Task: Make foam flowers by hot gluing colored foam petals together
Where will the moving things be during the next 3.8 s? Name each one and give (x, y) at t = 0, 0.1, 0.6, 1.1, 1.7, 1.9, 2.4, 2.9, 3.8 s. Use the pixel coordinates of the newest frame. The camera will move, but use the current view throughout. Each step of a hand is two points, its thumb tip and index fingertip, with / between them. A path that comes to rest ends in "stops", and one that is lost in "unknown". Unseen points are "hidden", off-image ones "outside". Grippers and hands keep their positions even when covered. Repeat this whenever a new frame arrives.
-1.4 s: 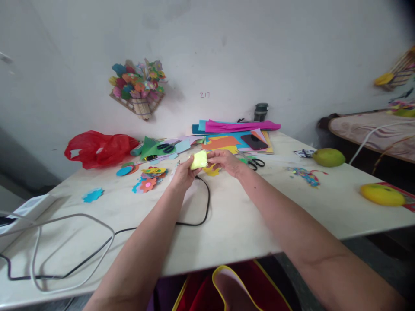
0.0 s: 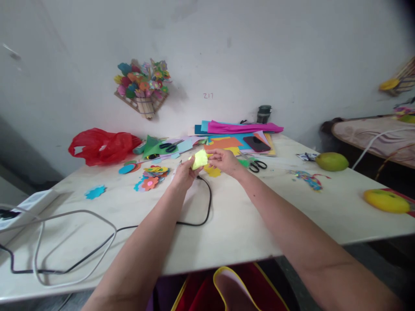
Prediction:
right hand: (208, 163)/(205, 154) (209, 162)/(205, 154) (211, 161)/(206, 157) (212, 161)/(206, 158) (212, 159)/(207, 158) (214, 159)/(209, 158) (221, 152)/(220, 150) (214, 153)/(215, 154) (216, 159)/(211, 159)

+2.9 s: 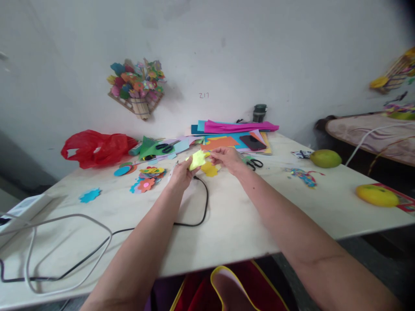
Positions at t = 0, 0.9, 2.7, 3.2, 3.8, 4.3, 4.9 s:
pale yellow foam piece: (198, 159) (202, 161) (230, 149) hidden hidden hidden hidden
light blue foam flower: hidden hidden hidden (202, 148) (195, 159) stops
left hand: (192, 158)/(194, 157) (198, 159)/(199, 160) (230, 152)/(226, 152) (205, 148)/(200, 143) (197, 161)/(195, 163) stops
right hand: (210, 153)/(211, 154) (212, 158)/(208, 159) (237, 139)/(235, 145) (232, 143)/(228, 149) (216, 155)/(221, 157) (215, 156)/(219, 162) (214, 153)/(217, 160)

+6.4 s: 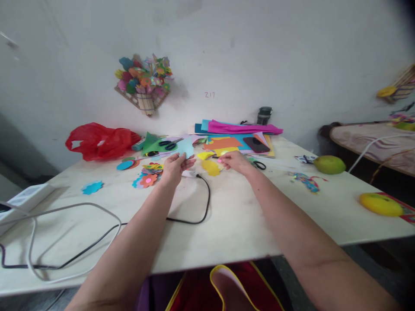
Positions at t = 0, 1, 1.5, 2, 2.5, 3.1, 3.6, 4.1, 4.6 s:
light blue foam flower: (186, 149) (175, 146) (178, 147) (182, 149) (194, 158) (192, 157) stops
left hand: (187, 154)/(186, 155) (175, 150)/(174, 152) (178, 151)/(178, 152) (183, 154)/(181, 155) (196, 160)/(194, 162) (193, 160)/(192, 161) (191, 159)/(189, 160) stops
right hand: (220, 160)/(219, 162) (214, 167)/(217, 167) (216, 162)/(217, 166) (217, 163)/(217, 163) (218, 160)/(216, 161) (215, 159)/(219, 164) (214, 163)/(214, 166) (212, 161)/(212, 166) (213, 166)/(212, 167)

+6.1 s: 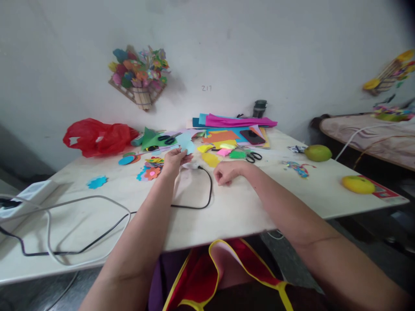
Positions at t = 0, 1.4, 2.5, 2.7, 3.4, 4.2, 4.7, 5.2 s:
light blue foam flower: (188, 147) (185, 146) (185, 147) (185, 147) (181, 147) (169, 141) (185, 152) (190, 154)
white hot glue gun: (189, 166) (189, 166) (189, 166) (189, 166) (189, 166) (186, 162) (213, 149) (212, 150)
left hand: (189, 150)/(186, 151) (186, 149)/(185, 150) (186, 151)/(185, 152) (185, 150)/(184, 152) (181, 148)/(179, 149) (169, 144)/(167, 145) (185, 154)/(183, 153) (188, 159)/(188, 157)
right hand: (222, 186)/(221, 183) (207, 153)/(211, 153) (209, 156)/(206, 156) unknown

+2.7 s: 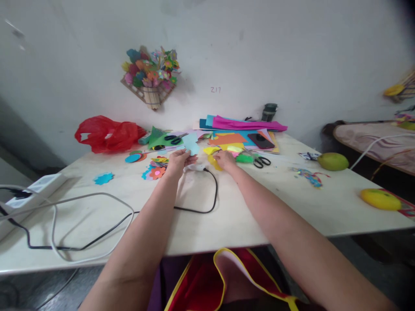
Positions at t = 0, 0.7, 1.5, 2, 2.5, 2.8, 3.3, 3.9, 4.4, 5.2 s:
light blue foam flower: (191, 148) (187, 147) (176, 141) (191, 153) (196, 156) stops
white hot glue gun: (193, 168) (193, 168) (193, 164) (221, 152) stops
left hand: (192, 151)/(191, 153) (188, 149)/(185, 150) (176, 144)/(174, 145) (191, 155)/(189, 154) (194, 160)/(194, 158) (196, 162)/(194, 159) stops

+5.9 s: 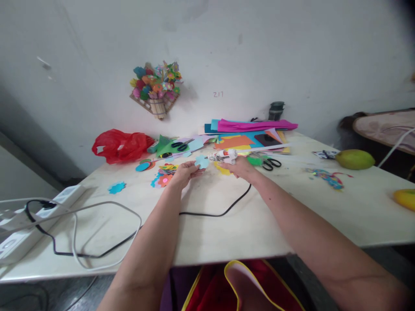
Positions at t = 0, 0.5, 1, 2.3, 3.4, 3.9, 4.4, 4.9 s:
light blue foam flower: (202, 162) (201, 161) (191, 153) (200, 156) (208, 162) (209, 164) (210, 163) (213, 165)
white hot glue gun: (228, 156) (226, 157) (219, 160) (204, 178) stops
left hand: (201, 166)/(201, 164) (200, 165)/(200, 163) (190, 158)/(188, 157) (200, 160)/(199, 159) (209, 165)/(209, 164) (210, 166)/(211, 165) (209, 166)/(211, 164) (213, 167)/(210, 160)
right hand: (218, 164)/(223, 167) (218, 166)/(224, 170) (217, 169)/(220, 164) (221, 162)/(222, 163) (214, 159)/(212, 160) (212, 162)/(211, 160) (216, 155)/(215, 156) (212, 162)/(216, 166)

